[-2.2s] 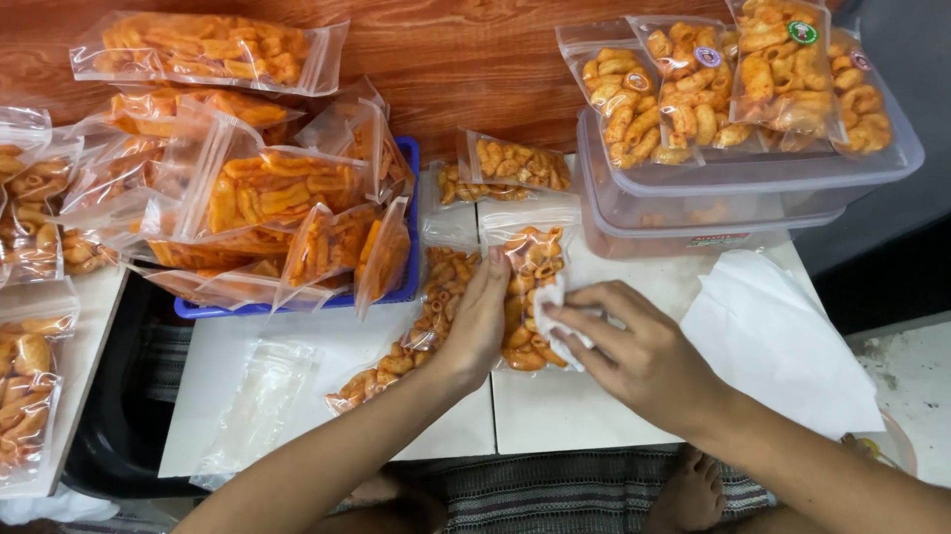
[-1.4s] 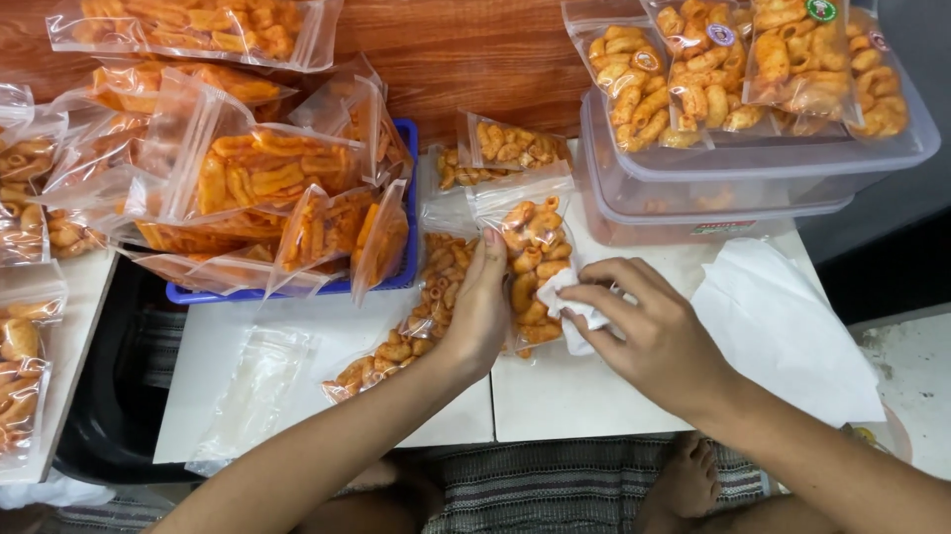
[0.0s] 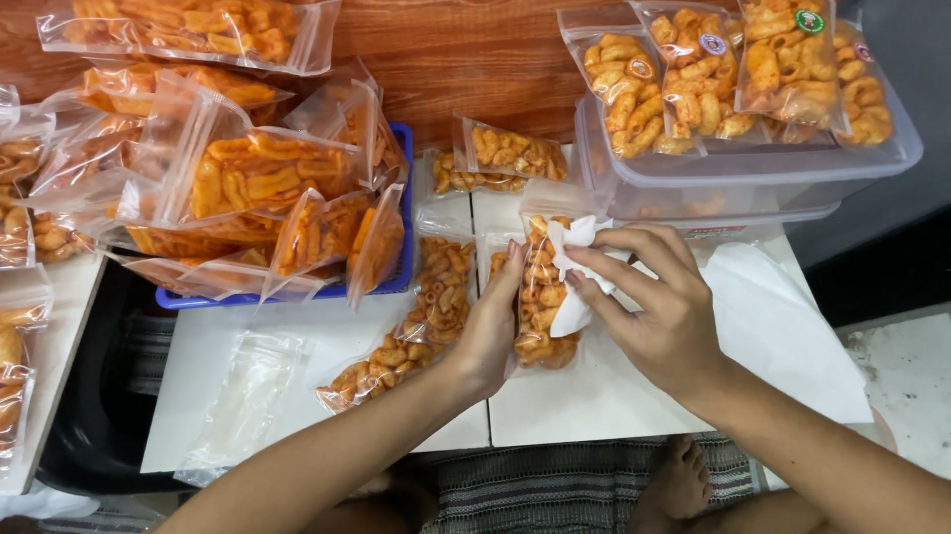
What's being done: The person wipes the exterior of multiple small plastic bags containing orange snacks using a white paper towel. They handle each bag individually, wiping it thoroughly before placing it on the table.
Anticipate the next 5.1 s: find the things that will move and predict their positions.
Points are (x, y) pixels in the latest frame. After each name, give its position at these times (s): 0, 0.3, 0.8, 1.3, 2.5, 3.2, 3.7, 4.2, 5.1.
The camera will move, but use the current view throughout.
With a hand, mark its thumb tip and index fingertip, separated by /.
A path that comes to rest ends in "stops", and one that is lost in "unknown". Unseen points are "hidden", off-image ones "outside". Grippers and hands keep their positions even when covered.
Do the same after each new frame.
crumpled white paper towel: (575, 271) (530, 319) (529, 321) (533, 344) (563, 353) (553, 335) (549, 310) (532, 350) (543, 318)
small clear bag of orange snacks: (547, 282) (543, 291) (544, 313) (527, 306) (494, 289) (538, 309) (532, 327) (483, 370) (502, 374)
left hand: (525, 234)/(559, 232) (511, 258)/(569, 286) (512, 273)/(560, 288) (512, 263)/(533, 268) (453, 243)/(546, 250) (567, 388)/(558, 293) (559, 401)/(523, 331) (541, 393)/(515, 322) (547, 362)/(529, 285)
right hand: (579, 273)/(566, 252) (549, 347)/(521, 322) (551, 341)/(523, 324) (551, 365)/(529, 342) (570, 364)/(564, 354) (574, 342)/(559, 326) (561, 328)/(549, 316) (557, 354)/(545, 352) (560, 336)/(546, 329)

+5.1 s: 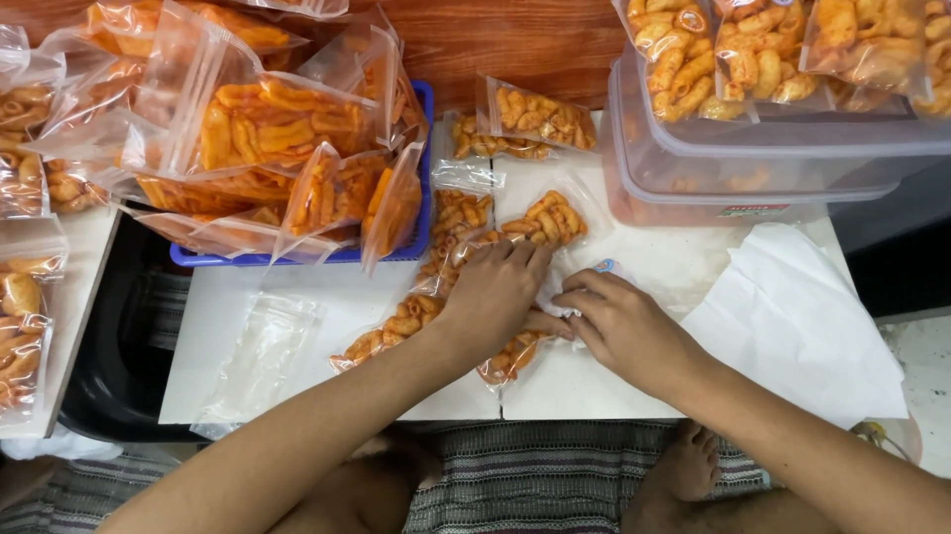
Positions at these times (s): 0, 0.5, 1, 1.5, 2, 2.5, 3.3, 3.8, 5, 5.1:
crumpled white paper towel: (556, 294) (568, 272) (568, 268) (599, 221) (571, 244) (565, 277) (534, 329) (554, 302) (516, 368) (518, 365)
small clear bag of orange snacks: (541, 116) (541, 116) (538, 118) (548, 143) (567, 318) (517, 317) (529, 329) (537, 365) (511, 302) (518, 304)
left hand: (557, 339)/(543, 259) (551, 210)/(527, 176) (503, 127)/(493, 137) (487, 119)/(519, 159) (506, 256)/(536, 207) (507, 209)/(561, 189) (467, 212)/(550, 221) (485, 222)/(583, 258) (487, 219)/(568, 261) (489, 220)/(542, 243)
right hand: (573, 313)/(558, 306) (581, 293)/(574, 285) (580, 276)/(572, 263) (612, 234)/(601, 211) (569, 257)/(563, 235) (561, 316)/(555, 298) (546, 355)/(530, 339) (557, 315)/(542, 291) (527, 374)/(512, 352) (529, 379)/(517, 353)

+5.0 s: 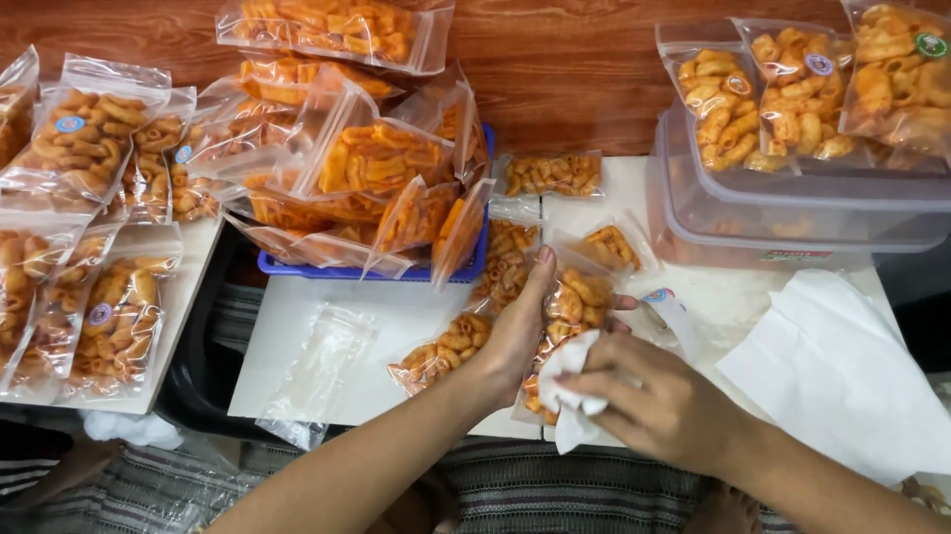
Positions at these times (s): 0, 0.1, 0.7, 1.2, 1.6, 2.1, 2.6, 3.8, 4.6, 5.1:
crumpled white paper towel: (571, 387) (572, 384) (593, 347) (586, 365) (579, 388) (592, 348) (578, 379) (547, 384) (600, 285) (571, 325)
small clear bag of orange snacks: (569, 326) (574, 328) (567, 328) (566, 325) (561, 319) (575, 340) (584, 326) (555, 305) (570, 336) (566, 346)
left hand: (551, 251)/(620, 293) (553, 252)/(595, 276) (553, 264)/(609, 301) (550, 266)/(612, 283) (525, 246)/(619, 268) (560, 273)/(616, 284) (583, 274)/(629, 301) (518, 233)/(537, 252) (535, 246)/(555, 268) (541, 266)/(574, 269)
right hand: (580, 394)/(568, 371) (582, 399)/(573, 373) (593, 363)/(585, 338) (579, 388)/(584, 368) (576, 411)/(580, 388) (589, 364)/(588, 342) (585, 391)/(581, 374) (573, 392)/(564, 388) (602, 313)/(598, 288) (594, 358)/(573, 333)

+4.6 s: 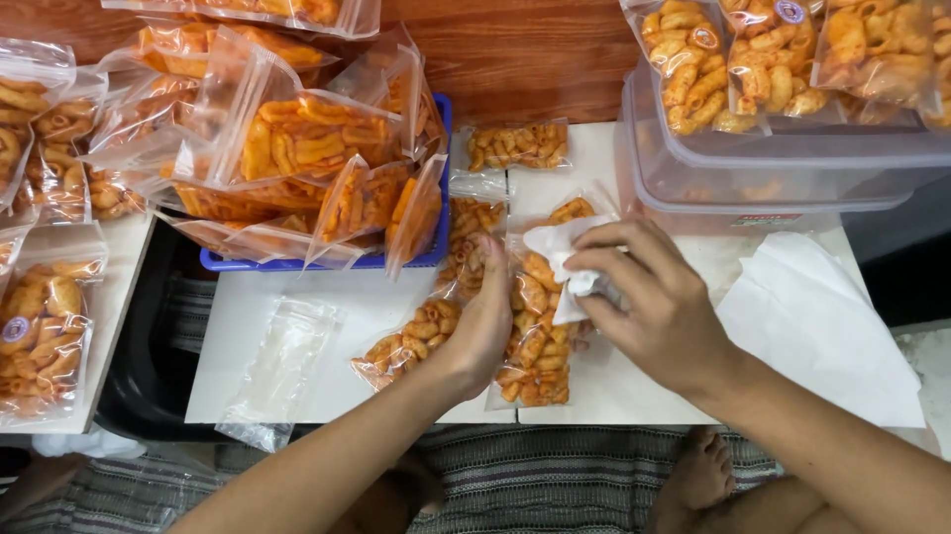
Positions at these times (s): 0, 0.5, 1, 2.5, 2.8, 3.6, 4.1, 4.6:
crumpled white paper towel: (568, 263) (538, 307) (548, 302) (551, 320) (541, 294) (513, 371) (545, 285) (574, 266)
small clear bag of orange snacks: (538, 319) (535, 329) (539, 340) (517, 295) (530, 291) (512, 281) (530, 301) (556, 304)
left hand: (493, 225)/(522, 246) (502, 246)/(542, 246) (518, 252)/(569, 249) (467, 231)/(482, 233) (451, 225)/(541, 221) (449, 219)/(504, 216) (471, 223)/(498, 221) (532, 236)/(538, 219)
right hand: (571, 292)/(565, 266) (565, 341)/(540, 316) (565, 336)/(536, 292) (552, 345)/(547, 328) (555, 326)/(547, 299) (551, 373)/(514, 366) (571, 323)/(537, 300) (599, 289)/(581, 268)

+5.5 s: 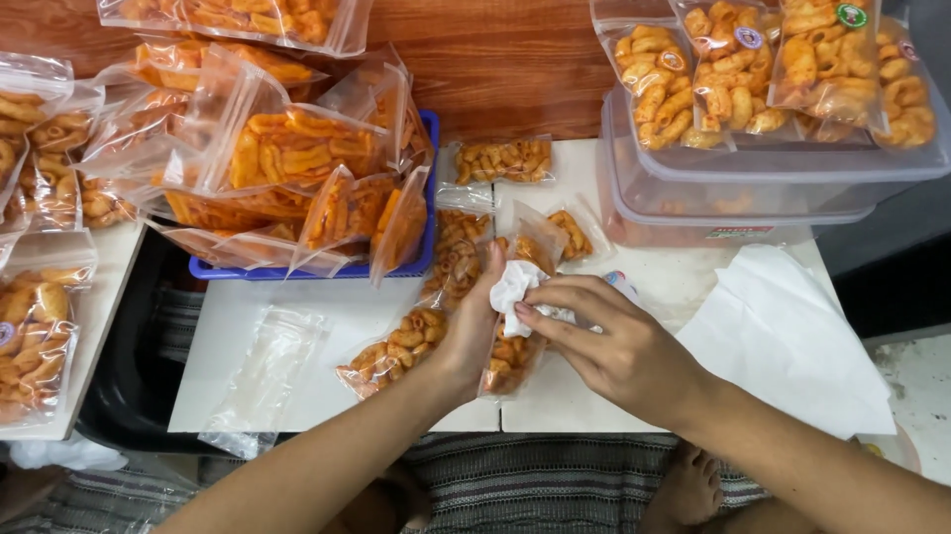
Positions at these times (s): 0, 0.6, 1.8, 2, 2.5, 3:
crumpled white paper towel: (519, 295) (524, 323) (540, 302) (545, 299) (513, 315) (492, 362)
small clear bag of orange snacks: (519, 304) (521, 321) (504, 313) (503, 311) (538, 308) (507, 282)
left hand: (498, 246)/(552, 291) (504, 271)/(546, 262) (472, 250)/(518, 249) (475, 249)/(540, 257) (520, 279)/(576, 296) (464, 236)/(549, 261)
right hand: (542, 341)/(514, 314) (535, 356)/(509, 332) (519, 445)/(537, 316) (520, 415)/(544, 313) (485, 464)/(505, 340) (481, 466)/(486, 377)

